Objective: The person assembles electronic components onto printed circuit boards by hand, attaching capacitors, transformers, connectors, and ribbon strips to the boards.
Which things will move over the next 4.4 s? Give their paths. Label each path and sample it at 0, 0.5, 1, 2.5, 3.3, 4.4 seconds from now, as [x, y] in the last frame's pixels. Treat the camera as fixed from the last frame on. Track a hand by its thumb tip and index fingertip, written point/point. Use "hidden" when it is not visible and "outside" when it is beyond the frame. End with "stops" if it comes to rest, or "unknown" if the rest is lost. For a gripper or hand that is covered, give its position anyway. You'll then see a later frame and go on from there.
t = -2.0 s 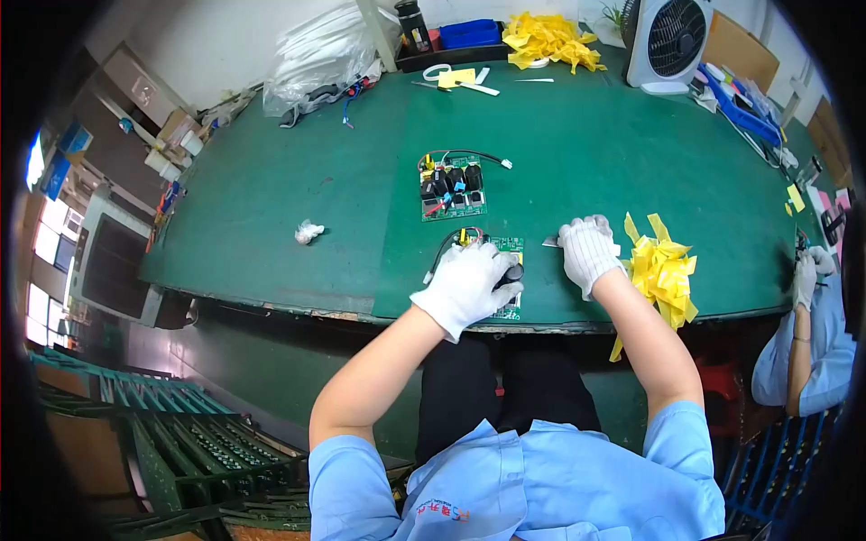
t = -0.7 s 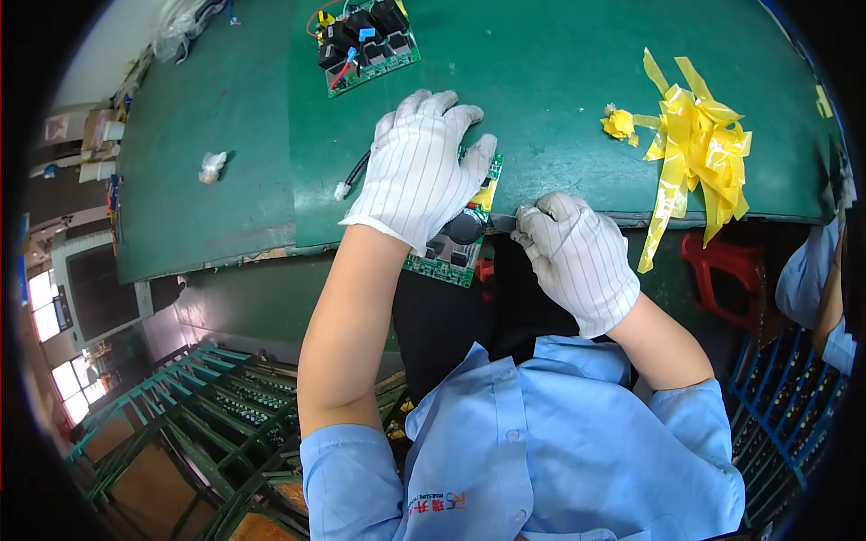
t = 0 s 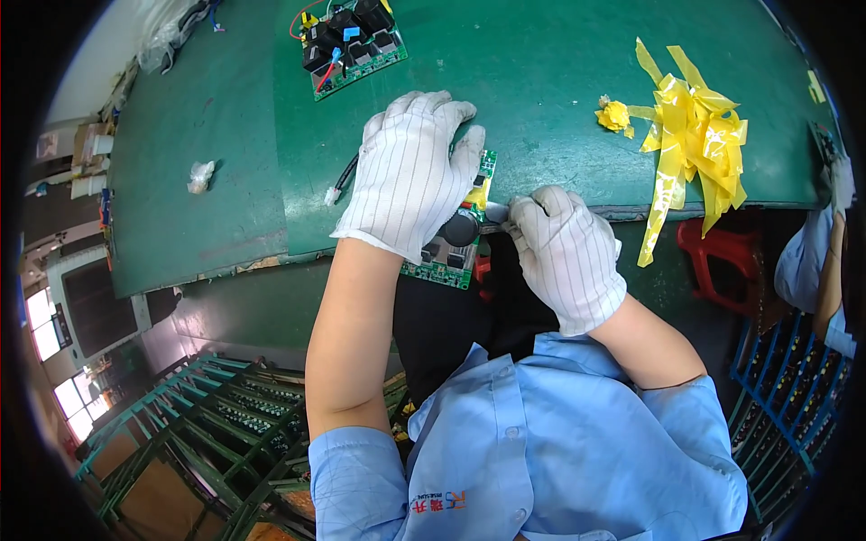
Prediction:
square green circuit board with capacitors: [448, 220] [444, 214] [437, 211] [428, 208] [411, 218] [421, 200]
small metal blade: [497, 212] [481, 193] hidden hidden hidden hidden
strip of yellow tape: [478, 195] [453, 183] [442, 179] [418, 183] [716, 80] hidden
left hand: [476, 138]/[465, 114] [409, 137]/[401, 99] [404, 153]/[391, 109] [389, 178]/[363, 133] [309, 254]/[285, 195] [369, 176]/[418, 142]
right hand: [521, 233]/[520, 216] [524, 218]/[483, 185] [508, 198]/[482, 174] [506, 200]/[460, 187] [765, 164]/[744, 121] [586, 243]/[594, 206]

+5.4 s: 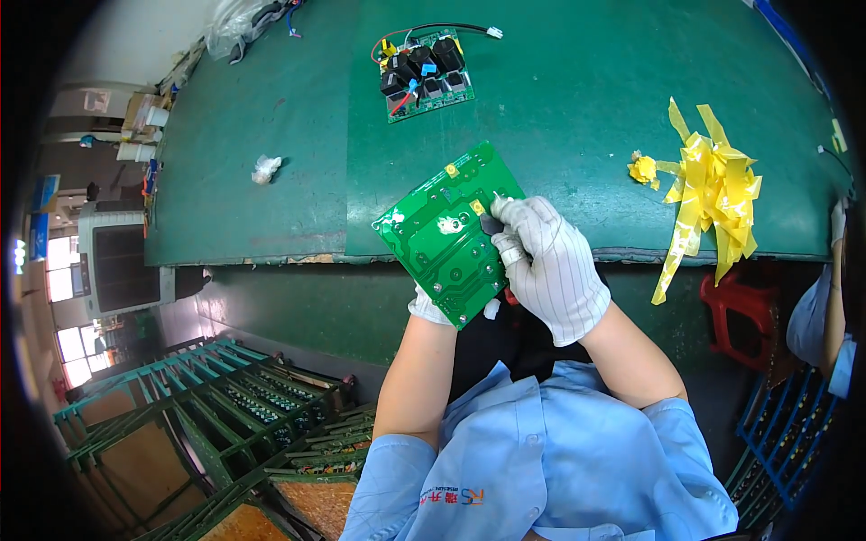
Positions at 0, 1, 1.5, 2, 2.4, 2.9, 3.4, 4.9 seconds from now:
small metal blade: [490, 225] [476, 193] [475, 194] [469, 189] [477, 191] [488, 195] [500, 199] [473, 185]
left hand: [439, 223]/[478, 210] [408, 213]/[469, 189] [409, 216]/[466, 193] [419, 214]/[469, 194] [427, 212]/[468, 187] [420, 218]/[450, 188] [399, 212]/[463, 184] [396, 212]/[467, 182]
right hand: [505, 237]/[493, 208] [493, 199]/[479, 163] [497, 201]/[482, 172] [486, 198]/[465, 159] [489, 188]/[465, 159] [665, 183]/[662, 158] [515, 216]/[506, 194] [489, 200]/[481, 189]

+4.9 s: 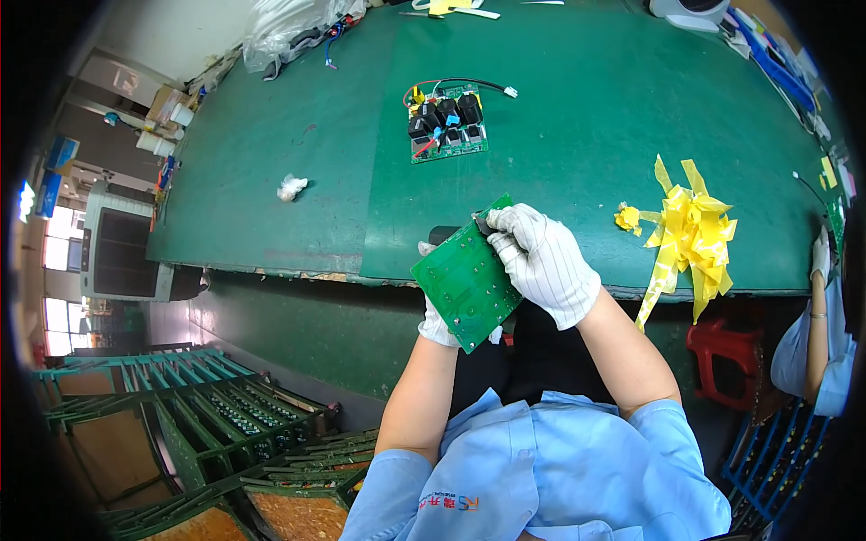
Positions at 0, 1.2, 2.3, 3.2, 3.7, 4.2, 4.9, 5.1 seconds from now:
square green circuit board with capacitors: [471, 277] [488, 167] [703, 151] stops
square green circuit board with capacitors: [447, 123] [447, 123] [449, 129] [488, 262] [494, 263] [497, 260] stops
small metal blade: [483, 223] hidden [592, 293] [528, 269] [528, 267] hidden hidden hidden
strip of yellow tape: hidden hidden hidden [519, 246] [519, 246] [520, 244] [495, 239] [496, 237]
left hand: [411, 242]/[476, 222] [445, 140]/[484, 119] [479, 116]/[444, 113] [539, 212]/[528, 197] [531, 201]/[526, 198] [524, 191]/[526, 188] [467, 198]/[471, 176] [468, 197]/[471, 173]
right hand: [495, 237]/[490, 227] [641, 225]/[645, 227] [596, 302]/[602, 293] [537, 283]/[540, 273] [542, 285]/[539, 274] [550, 271]/[541, 245] [542, 269]/[520, 244] [533, 262]/[518, 241]

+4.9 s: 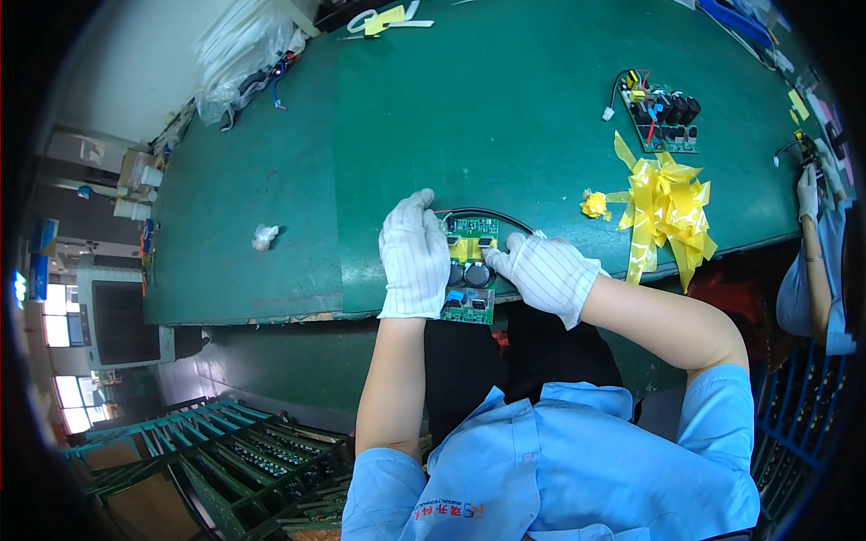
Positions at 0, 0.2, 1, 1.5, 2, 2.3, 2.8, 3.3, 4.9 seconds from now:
strip of yellow tape: [467, 249] [467, 248] [456, 249] [451, 248] [515, 183] [689, 147] [684, 208] hidden hidden
left hand: [429, 217]/[429, 194] [431, 215]/[429, 191] [415, 230]/[404, 203] [407, 238]/[398, 207] [403, 225]/[390, 199] [462, 247]/[447, 216] [488, 249]/[474, 246] [395, 231]/[434, 214] [395, 238]/[450, 221]
right hand: [518, 270]/[492, 250] [507, 266]/[489, 248] [498, 268]/[502, 257] [494, 268]/[492, 256] [596, 209]/[553, 186] [736, 200]/[717, 169] [711, 247]/[701, 214] [677, 298]/[676, 253] [505, 239]/[487, 214]

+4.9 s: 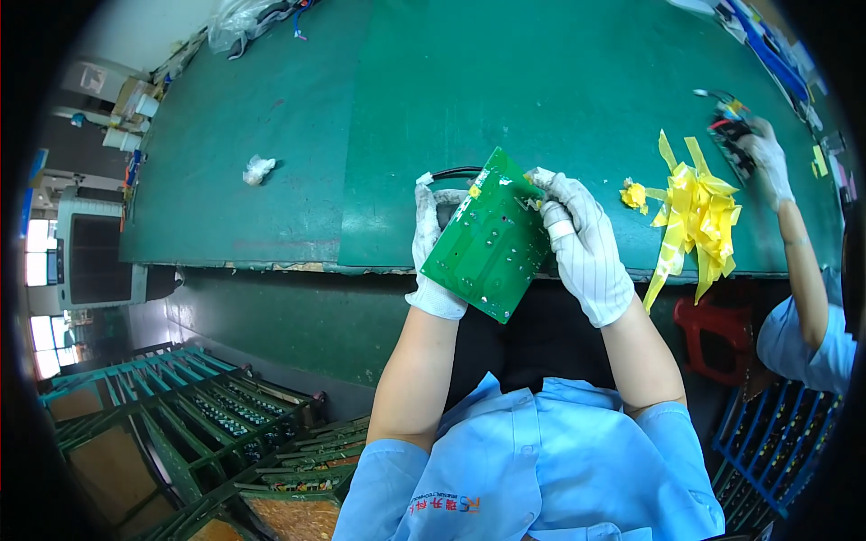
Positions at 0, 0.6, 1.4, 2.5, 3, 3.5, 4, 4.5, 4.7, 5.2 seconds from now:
square green circuit board with capacitors: [490, 237] [487, 238] [487, 239] [484, 245] [490, 243] [493, 241] [490, 241] [488, 235] [491, 232] [454, 199]
small metal blade: [537, 204] [495, 202] [492, 200] [482, 196] [496, 197] [501, 191] hidden hidden hidden hidden
left hand: [412, 189]/[474, 182] [425, 187]/[474, 190] [416, 190]/[477, 186] [415, 190]/[479, 175] [417, 188]/[484, 179] [421, 185]/[487, 175] [419, 184]/[487, 171] [412, 185]/[461, 192] [421, 185]/[468, 191] [371, 169]/[420, 157]
right hand: [546, 211]/[532, 179] [515, 216]/[502, 195] [508, 211]/[502, 199] [492, 205]/[477, 174] [519, 207]/[482, 161] [528, 200]/[483, 159] [522, 205]/[466, 183] [656, 183]/[637, 160] [667, 203]/[654, 185] [675, 228]/[670, 191]

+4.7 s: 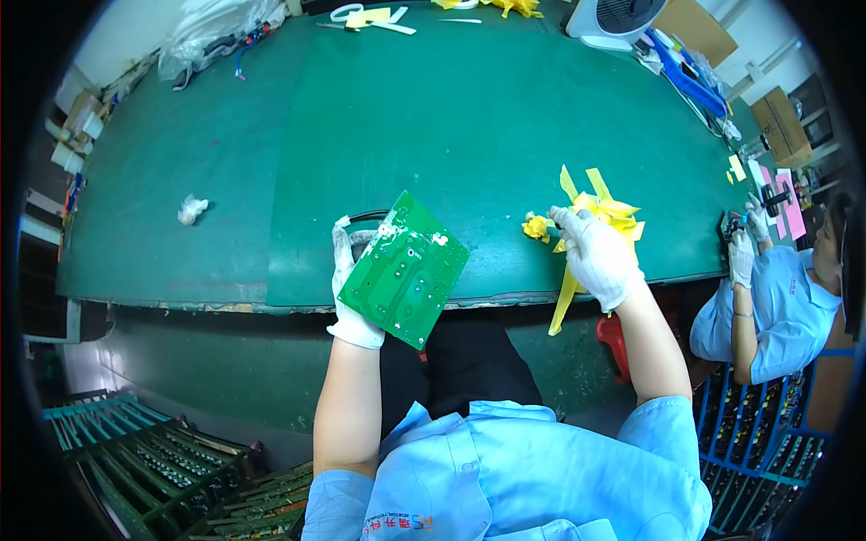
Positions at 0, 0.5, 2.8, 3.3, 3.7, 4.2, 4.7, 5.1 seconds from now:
square green circuit board with capacitors: [405, 269] [366, 236] hidden hidden hidden hidden [638, 124] [638, 124]
long circuit board with yellow tape: hidden hidden outside outside outside outside [231, 271] [362, 236]
small metal blade: hidden hidden hidden hidden hidden hidden [398, 211] [440, 197]
left hand: [340, 228]/[382, 232] [297, 212]/[340, 201] outside outside outside outside [210, 297]/[210, 299] [377, 214]/[372, 226]
right hand: [569, 229]/[556, 214] [577, 249]/[572, 218] unknown

